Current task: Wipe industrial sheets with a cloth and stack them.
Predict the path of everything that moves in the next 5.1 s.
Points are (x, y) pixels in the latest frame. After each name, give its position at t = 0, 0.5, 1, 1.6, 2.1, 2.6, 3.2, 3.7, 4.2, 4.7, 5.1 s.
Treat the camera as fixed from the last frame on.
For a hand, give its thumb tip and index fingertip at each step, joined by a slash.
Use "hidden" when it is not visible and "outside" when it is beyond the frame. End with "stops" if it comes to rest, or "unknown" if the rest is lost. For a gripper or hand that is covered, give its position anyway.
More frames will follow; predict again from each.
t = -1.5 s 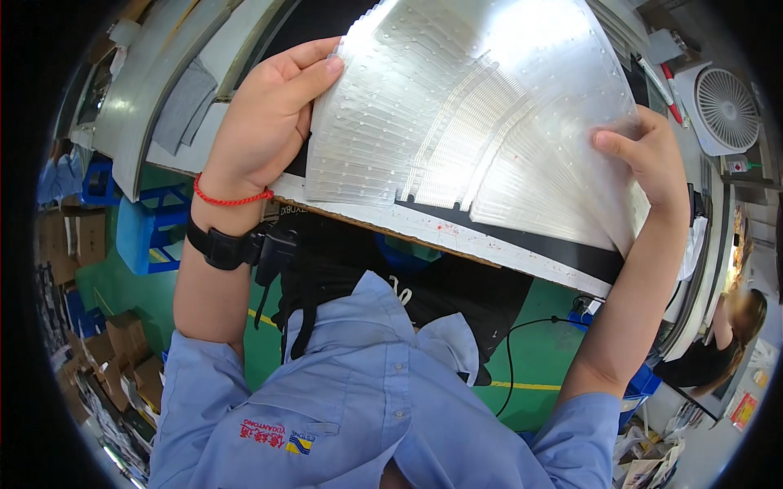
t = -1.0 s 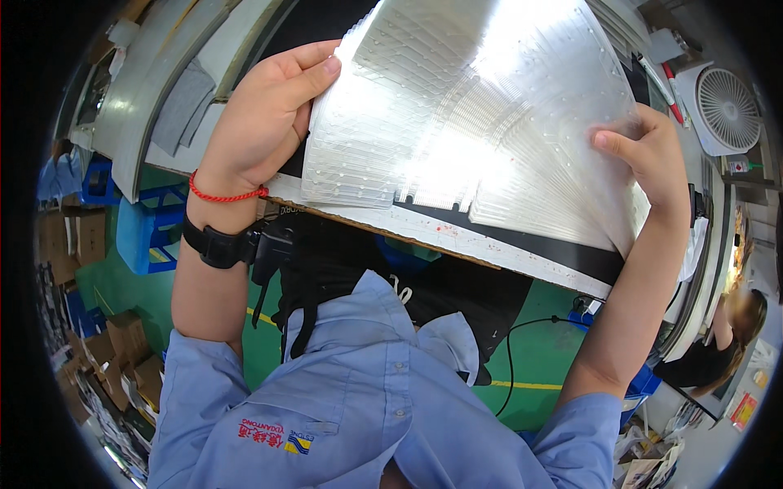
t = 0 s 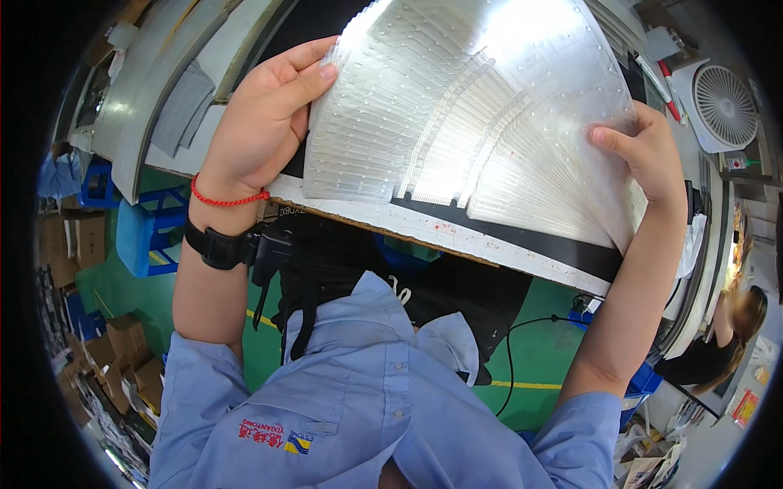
fanned stack of translucent plastic sheets: (469, 119) (470, 120) (470, 122) (473, 125) (486, 127) (495, 128) (515, 135) (491, 116) (484, 124) (493, 111) (495, 114)
small folded white cloth: hidden hidden hidden hidden hidden hidden (640, 129) (588, 74) (522, 64) (443, 114) (423, 152)
left hand: (328, 65)/(354, 45) (337, 67)/(362, 52) (335, 73)/(361, 56) (333, 88)/(353, 61) (387, 122)/(394, 49) (393, 146)/(397, 67) (388, 144)/(393, 68) (412, 90)/(422, 4) (434, 100)/(467, 45) (430, 93)/(469, 45) (431, 91)/(469, 44)
right hand: (591, 136)/(596, 121) (591, 136)/(596, 120) (592, 133)/(598, 117) (594, 133)/(600, 117) (592, 133)/(600, 118) (586, 137)/(608, 86) (648, 123)/(660, 118) (600, 72)/(592, 75) (501, 57)/(511, 59) (444, 133)/(456, 129) (442, 143)/(450, 132)

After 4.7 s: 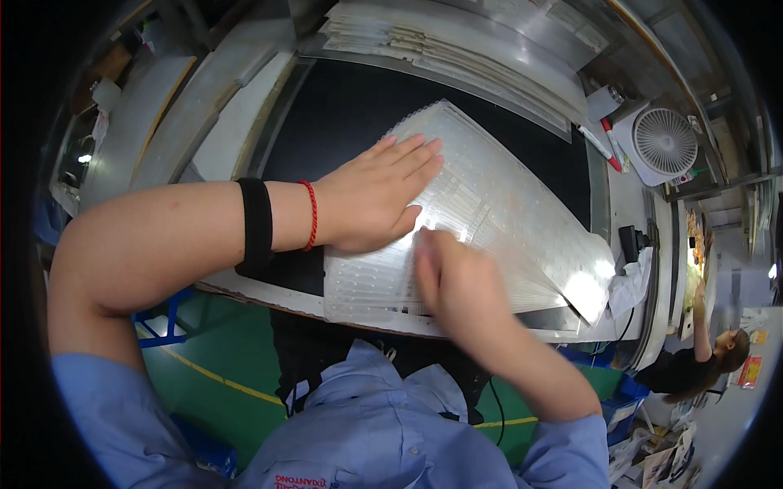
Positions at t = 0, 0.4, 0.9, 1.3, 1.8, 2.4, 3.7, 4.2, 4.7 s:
fanned stack of translucent plastic sheets: (459, 218) (461, 220) (444, 222) (444, 223) (443, 224) (447, 229) hidden hidden (445, 226)
small folded white cloth: (422, 232) (408, 262) (462, 171) (447, 189) (412, 264) (413, 259) (438, 229) (467, 182) (423, 260)
right hand: (424, 249)/(432, 243) (423, 255)/(427, 243) (454, 200)/(458, 183) (441, 217)/(446, 204) (428, 249)/(431, 235) (421, 261)/(422, 242) (446, 239)/(448, 224) (458, 212)/(461, 196) (438, 253)/(441, 238)

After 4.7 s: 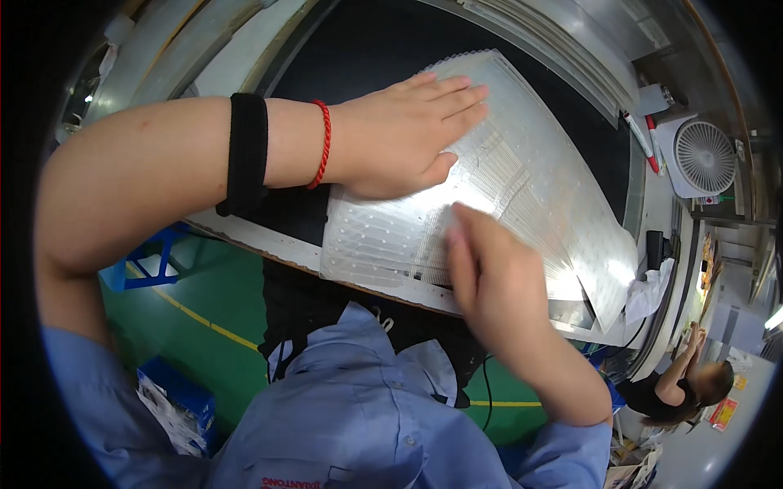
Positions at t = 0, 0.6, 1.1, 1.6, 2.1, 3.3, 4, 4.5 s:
small folded white cloth: (449, 220) (470, 193) (517, 158) (463, 231) (528, 166) (463, 263) (467, 262) (527, 168)
right hand: (468, 214)/(473, 199) (468, 211)/(476, 190) (504, 186)/(507, 168) (481, 228)/(484, 208) (516, 190)/(519, 177) (482, 259)/(488, 235) (482, 259)/(488, 233) (520, 188)/(526, 180)

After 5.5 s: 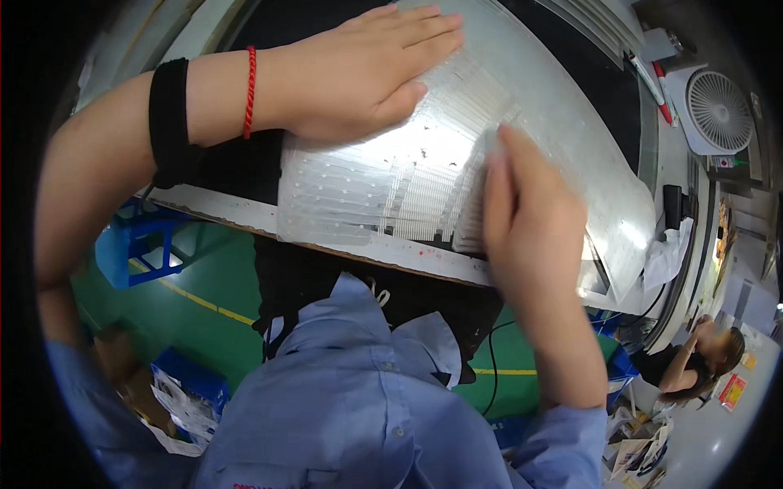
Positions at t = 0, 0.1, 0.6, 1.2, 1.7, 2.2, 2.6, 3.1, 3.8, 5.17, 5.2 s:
fanned stack of translucent plastic sheets: (462, 137) (468, 142) (468, 142) (468, 141) (469, 136) hidden hidden hidden hidden (471, 124) (467, 131)
small folded white cloth: (493, 142) (450, 237) (502, 161) (440, 256) (507, 100) (469, 147) (441, 168) (469, 106) (413, 183) (498, 109) (500, 108)
right hand: (481, 179)/(486, 146) (446, 262)/(458, 215) (504, 194)/(508, 153) (454, 284)/(446, 242) (492, 129)/(497, 104) (469, 168)/(478, 142) (446, 186)/(447, 153) (469, 125)/(471, 100) (423, 207)/(420, 175) (485, 163)/(482, 128) (501, 130)/(499, 96)

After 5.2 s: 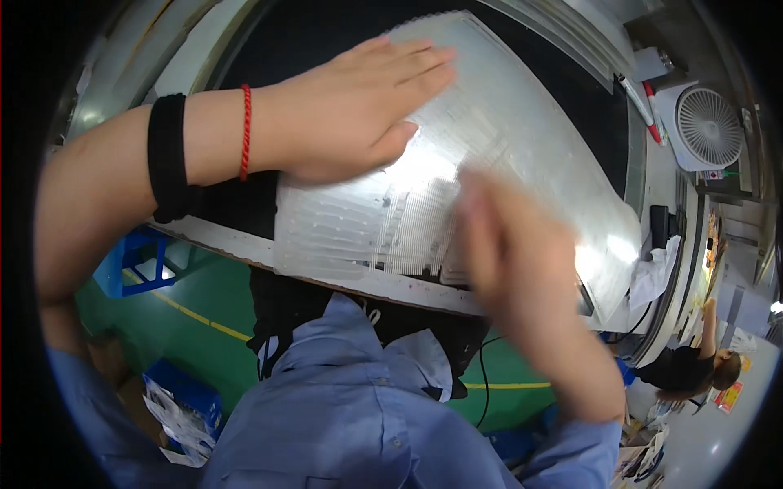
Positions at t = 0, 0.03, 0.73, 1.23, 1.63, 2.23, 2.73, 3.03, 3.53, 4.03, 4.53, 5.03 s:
small folded white cloth: (484, 145) (486, 143) (482, 130) (454, 164) (430, 194) (394, 240) (484, 127) (484, 128) (408, 235) (476, 159) (419, 281) (418, 221)
left hand: (394, 119)/(448, 73) (392, 122)/(446, 75) (381, 127)/(444, 71) unknown
right hand: (470, 198)/(468, 164) (487, 166)/(486, 132) (475, 167)/(484, 126) (453, 239)/(458, 201) (426, 225)/(426, 191) (396, 257)/(398, 230) (485, 151)/(495, 133) (473, 167)/(474, 143) (417, 244)/(419, 218) (475, 183)/(480, 155) (437, 284)/(443, 247) (420, 245)/(425, 215)

